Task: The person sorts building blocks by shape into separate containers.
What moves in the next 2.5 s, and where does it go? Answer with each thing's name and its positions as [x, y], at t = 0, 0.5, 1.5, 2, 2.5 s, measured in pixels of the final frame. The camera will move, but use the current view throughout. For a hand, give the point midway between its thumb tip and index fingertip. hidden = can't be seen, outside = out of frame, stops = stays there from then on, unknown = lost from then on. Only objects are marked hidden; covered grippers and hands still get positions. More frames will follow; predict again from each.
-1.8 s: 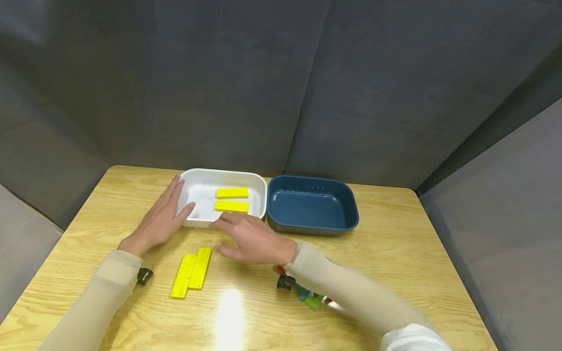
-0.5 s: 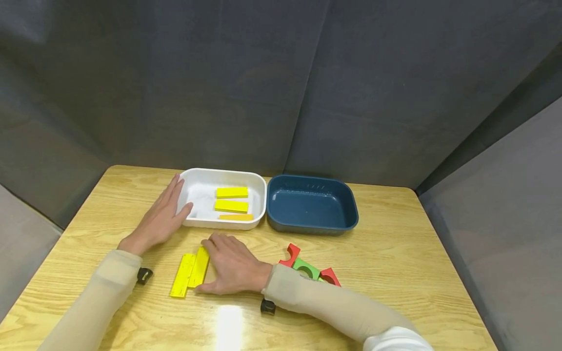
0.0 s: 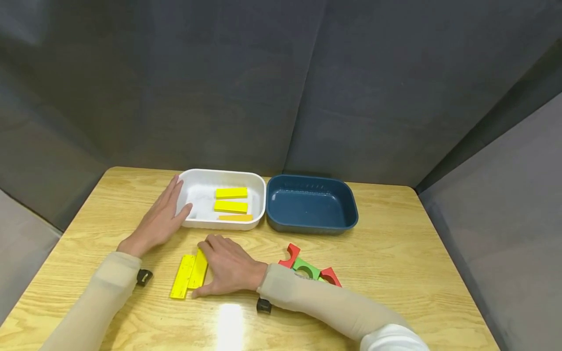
yellow rectangular block: [198, 268] [199, 270] [208, 272] [215, 269] [222, 259]
right hand: [207, 267] [207, 266] [215, 268] [222, 267] [229, 258]

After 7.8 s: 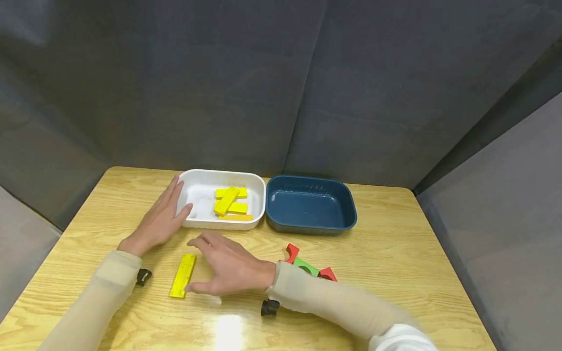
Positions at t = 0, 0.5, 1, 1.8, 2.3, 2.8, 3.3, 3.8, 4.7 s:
yellow rectangular block: [183, 276] [183, 276] [183, 276] [182, 276] [186, 279] [190, 278] [201, 268] [208, 266] [219, 240]
right hand: [199, 262] [194, 272] [193, 273] [195, 274] [198, 277] [202, 275] [213, 266] [220, 263] [229, 239]

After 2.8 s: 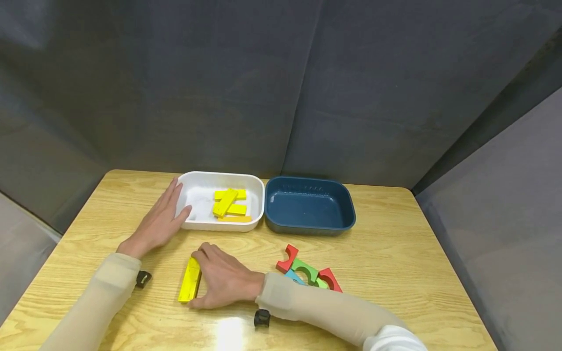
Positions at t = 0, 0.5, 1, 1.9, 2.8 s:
yellow rectangular block: [190, 280] [200, 269] [207, 267] [218, 241] [217, 204]
right hand: [201, 277] [212, 268] [219, 265] [228, 240] [229, 203]

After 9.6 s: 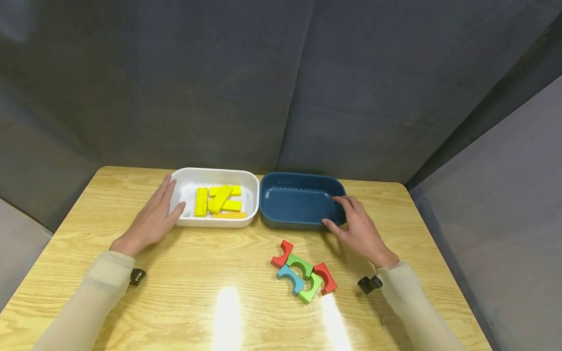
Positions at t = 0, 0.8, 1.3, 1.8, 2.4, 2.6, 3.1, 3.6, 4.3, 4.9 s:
right hand: [336, 208] [343, 199] stops

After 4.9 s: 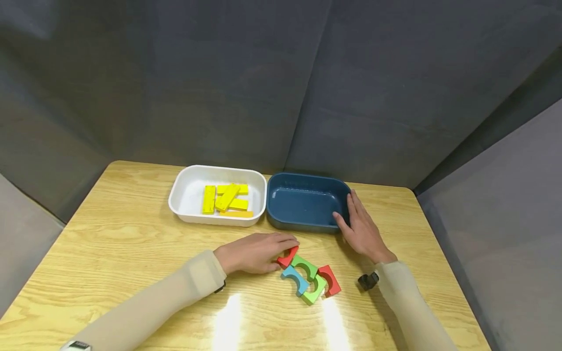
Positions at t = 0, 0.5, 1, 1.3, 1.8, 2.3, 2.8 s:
red arch block: [288, 256] [289, 256] [287, 255] [284, 254] [281, 243] [284, 223] [292, 208]
left hand: [297, 252] [299, 253] [297, 252] [294, 251] [291, 241] [294, 223] [301, 209]

